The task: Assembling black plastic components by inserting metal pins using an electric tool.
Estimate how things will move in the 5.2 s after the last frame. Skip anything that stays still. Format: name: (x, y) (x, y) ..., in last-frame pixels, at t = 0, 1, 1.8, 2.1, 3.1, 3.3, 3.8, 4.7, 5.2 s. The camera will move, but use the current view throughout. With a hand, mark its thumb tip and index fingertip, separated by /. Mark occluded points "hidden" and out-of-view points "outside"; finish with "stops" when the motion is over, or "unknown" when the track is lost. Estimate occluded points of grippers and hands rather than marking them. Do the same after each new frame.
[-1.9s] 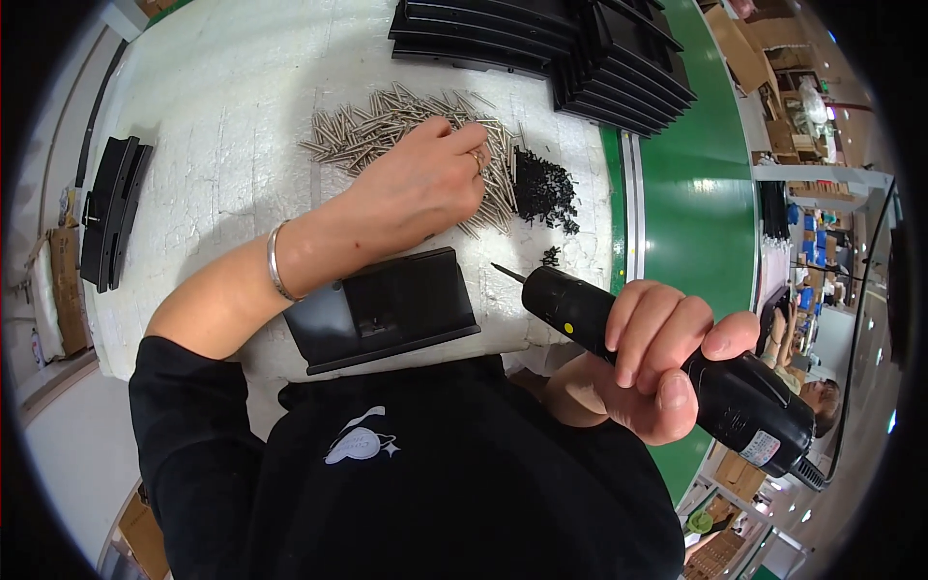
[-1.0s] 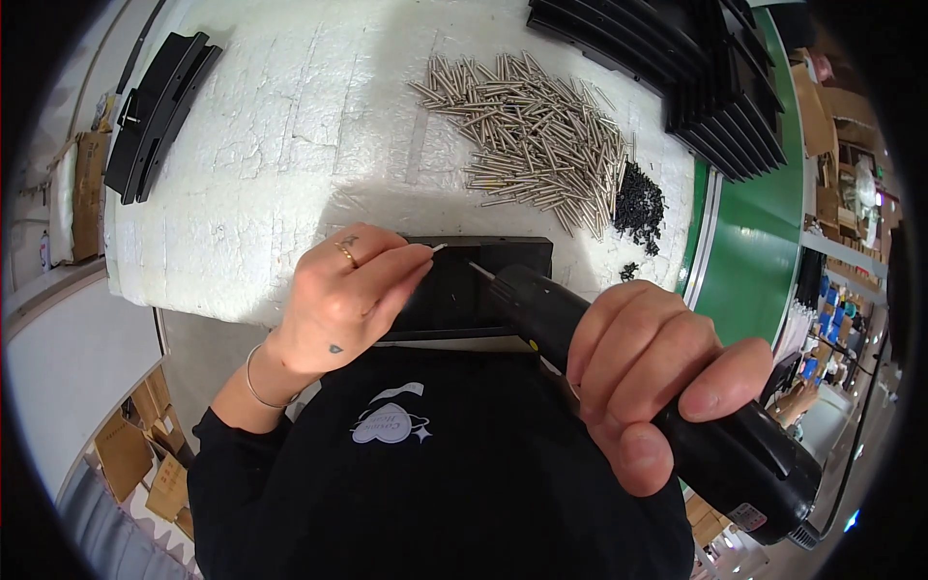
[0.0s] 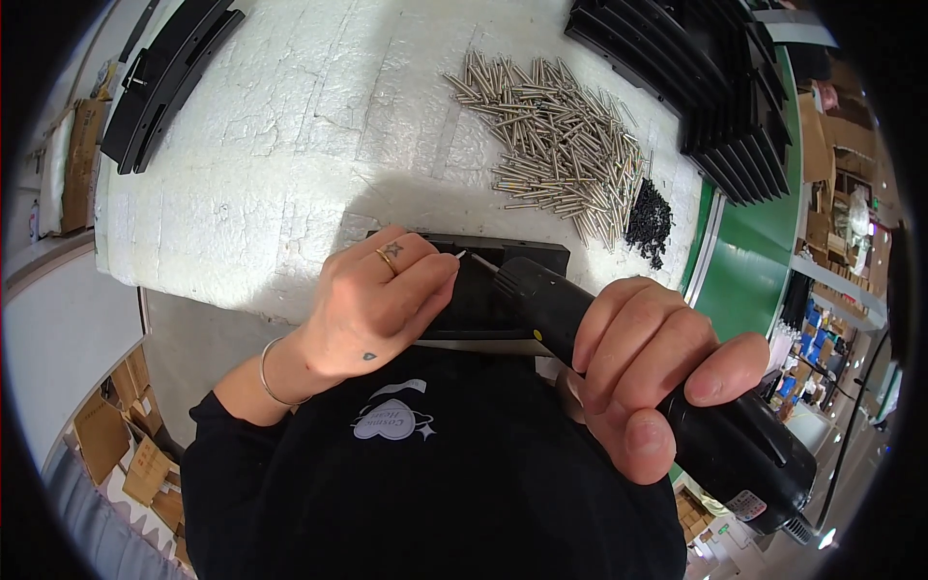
black electric screwdriver: (660, 384) (646, 379) (617, 385) (621, 369) (781, 355) (754, 349) (764, 375) (753, 434) (733, 402)
black plastic panel: (468, 293) (468, 293) (468, 293) (468, 293) (481, 278) (491, 287) (478, 304) stops
metal pin: (458, 255) (459, 255) (458, 260) (463, 255) (452, 266) (462, 287) stops
left hand: (443, 277)/(447, 266) (442, 282)/(447, 270) (446, 287)/(454, 277) (454, 284)/(460, 276) (444, 282)/(450, 260) (461, 269)/(467, 251) (631, 264)/(637, 253) (658, 250)/(656, 269) (448, 288)/(471, 270)
right hand: (621, 434)/(714, 384) (611, 426)/(701, 379) (540, 443)/(620, 426) (525, 404)/(628, 377) (779, 324)/(800, 312) (758, 320)/(773, 313) (772, 362)/(797, 350) (760, 512)/(789, 482) (771, 490)/(800, 452)

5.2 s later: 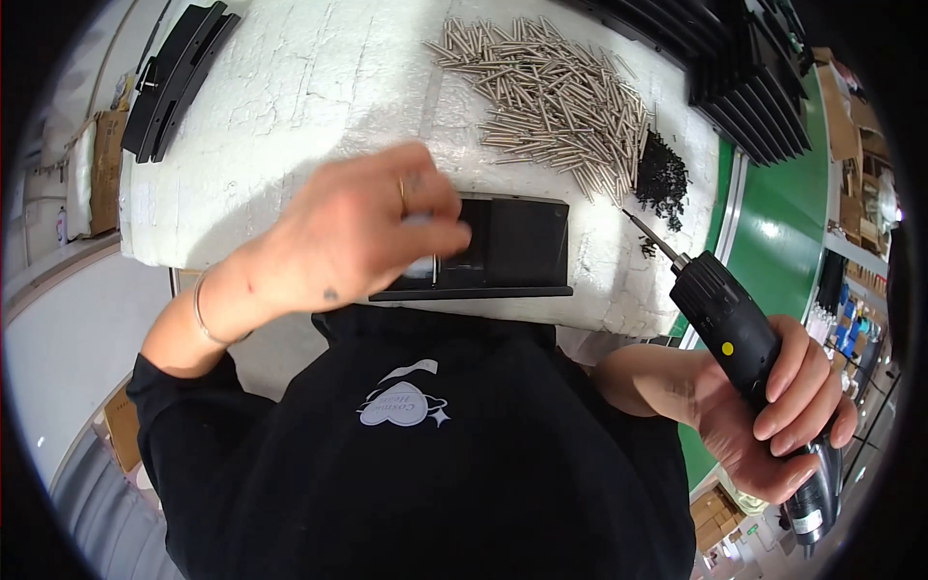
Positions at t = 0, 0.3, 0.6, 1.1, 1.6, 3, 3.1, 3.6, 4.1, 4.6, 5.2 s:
black electric screwdriver: (757, 374) (745, 369) (744, 363) (740, 350) (741, 339) (690, 327) (687, 321) (651, 326) (624, 332) (801, 337) (764, 311)
black plastic panel: (471, 252) (460, 252) (460, 249) (462, 253) (459, 252) (478, 255) (478, 255) (478, 255) (478, 255) (466, 243) (164, 58)
metal pin: hidden hidden hidden hidden (406, 260) (484, 209) (484, 210) (482, 211) (488, 220) hidden hidden
left hand: (434, 248)/(455, 227) (406, 290)/(429, 277) (403, 281)/(427, 269) (408, 285)/(426, 275) (371, 278)/(391, 263) (456, 226)/(466, 211) (458, 227)/(465, 214) (458, 234)/(465, 220) (478, 246)/(478, 238) (461, 284)/(498, 168) (172, 79)/(140, 38)
right hand: (800, 486)/(835, 439) (789, 486)/(831, 432) (794, 461)/(829, 420) (800, 436)/(834, 391) (802, 430)/(836, 379) (685, 388)/(761, 308) (681, 383)/(757, 300) (586, 368)/(687, 312) (520, 324)/(601, 306) (850, 412)/(879, 322) (804, 319)/(809, 278)

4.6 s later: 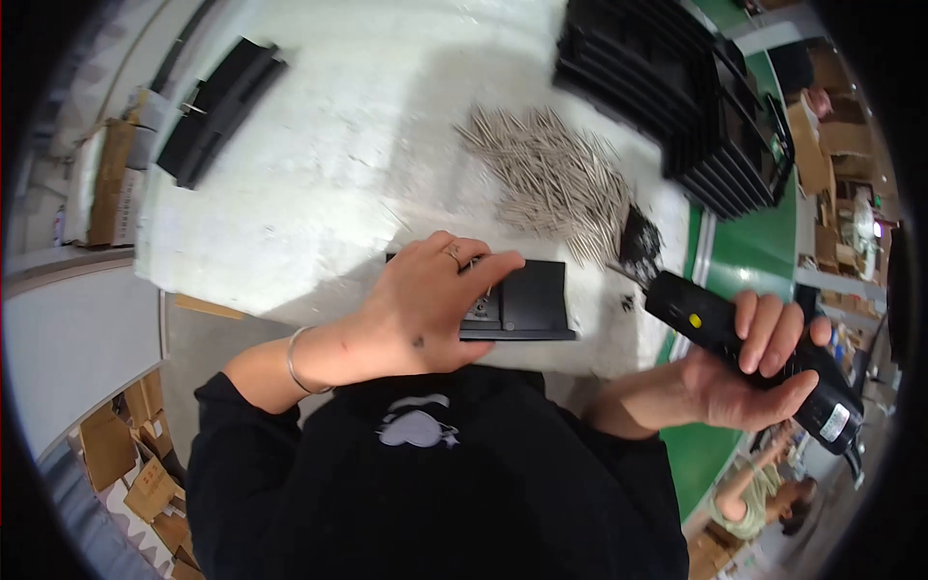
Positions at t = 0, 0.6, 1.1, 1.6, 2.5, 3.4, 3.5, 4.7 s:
black electric screwdriver: (754, 352) (728, 344) (715, 337) (738, 382) (726, 442) (738, 413) (738, 400) (759, 388)
black plastic panel: (490, 300) (225, 85) (214, 84) (226, 46) hidden hidden hidden hidden
small stack of black plastic panels: (220, 112) (220, 112) (243, 95) (281, 90) (680, 497) stops
black plastic panel: hidden hidden hidden hidden (662, 65) outside (486, 91) (510, 324)
left hand: (479, 335)/(516, 241) (229, 108)/(200, 53) (218, 164)/(195, 71) (253, 196)/(263, 94) (719, 159)/(719, 120) (592, 8)/outside (498, 181)/(522, 63) (645, 294)/(656, 287)
right hand: (806, 397)/(822, 327) (762, 344)/(766, 312) (751, 337)/(754, 302) (702, 375)/(738, 344) (719, 450)/(734, 419) (745, 413)/(764, 384) (746, 396)/(765, 368) (779, 404)/(800, 378)

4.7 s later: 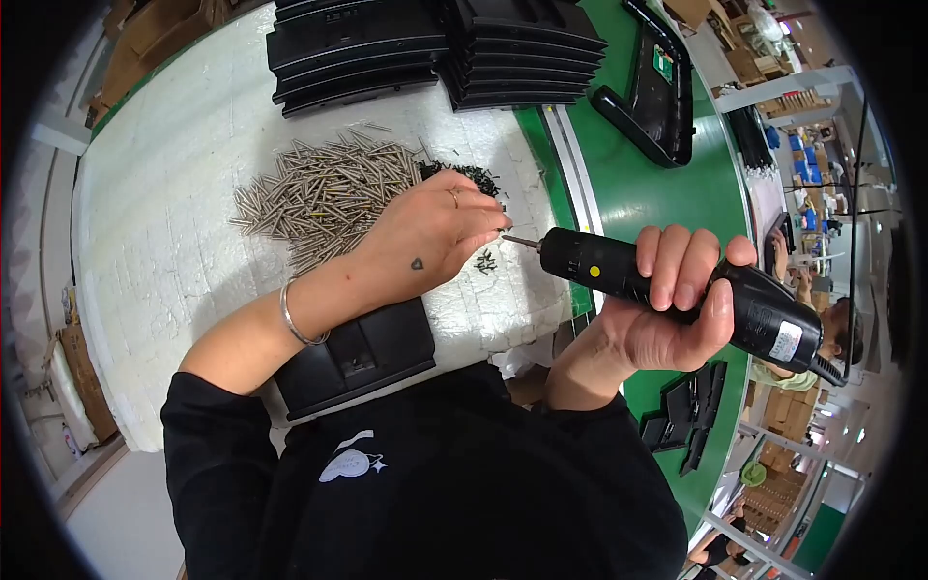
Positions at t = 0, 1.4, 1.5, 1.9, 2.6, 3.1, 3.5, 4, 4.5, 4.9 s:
black electric screwdriver: (679, 286) (558, 383) (542, 364) (556, 354) (443, 383) (390, 385) (364, 376) (341, 385) (313, 414) (493, 316)
left hand: (490, 242)/(499, 227) (406, 310)/(414, 288) (378, 292)/(381, 268) (300, 259)/(299, 256) (317, 343)/(311, 336) (317, 363)/(318, 340) (323, 358)/(317, 343) (327, 355)/(322, 343) (348, 359)/(340, 355) (341, 357)/(335, 352)
right hand: (724, 292)/(742, 237) (596, 437)/(645, 388) (574, 413)/(620, 359) (584, 384)/(616, 324) (444, 446)/(491, 374) (396, 445)/(404, 381) (371, 432)/(372, 366) (342, 440)/(346, 379) (292, 434)/(283, 404) (440, 311)/(455, 217)

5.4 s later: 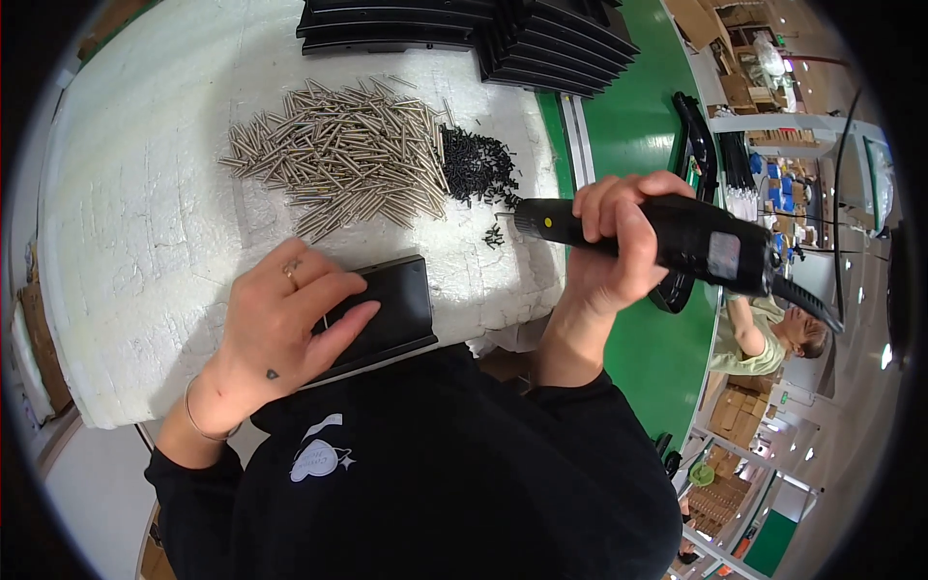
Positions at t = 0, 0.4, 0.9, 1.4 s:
black electric screwdriver: (645, 232) (673, 304) (642, 320) (616, 318)
left hand: (363, 308)/(356, 287) (472, 256)/(475, 225) (430, 267)/(441, 254) (300, 214)/(300, 204)
right hand: (630, 206)/(648, 173) (712, 333)/(746, 283) (682, 373)/(738, 314) (651, 349)/(685, 296)

